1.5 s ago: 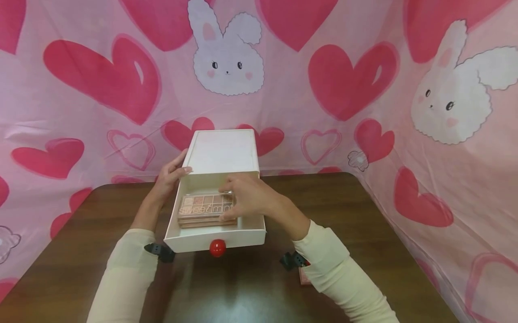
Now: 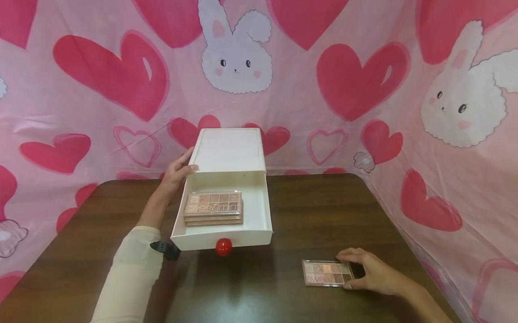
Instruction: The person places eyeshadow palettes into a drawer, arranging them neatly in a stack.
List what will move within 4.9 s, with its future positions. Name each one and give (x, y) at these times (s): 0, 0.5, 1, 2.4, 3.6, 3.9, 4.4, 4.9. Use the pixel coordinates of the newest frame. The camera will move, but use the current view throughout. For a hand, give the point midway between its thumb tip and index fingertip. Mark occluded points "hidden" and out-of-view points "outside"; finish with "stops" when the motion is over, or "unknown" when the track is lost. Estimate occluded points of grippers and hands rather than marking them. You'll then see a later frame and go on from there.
pink and brown eyeshadow palette: (327, 274) (328, 273) (326, 271) (316, 226) (283, 194) (248, 195) (223, 201) (212, 201)
right hand: (340, 274) (341, 278) (340, 276) (331, 233) (297, 198) (264, 199) (237, 204) (227, 203)

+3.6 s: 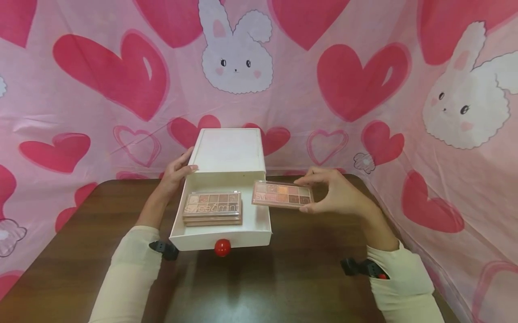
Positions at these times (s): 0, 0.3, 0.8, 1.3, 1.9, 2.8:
pink and brown eyeshadow palette: (282, 196) (248, 196) (222, 202) (212, 202) stops
right hand: (297, 199) (264, 199) (237, 204) (226, 204) (233, 201) (215, 264)

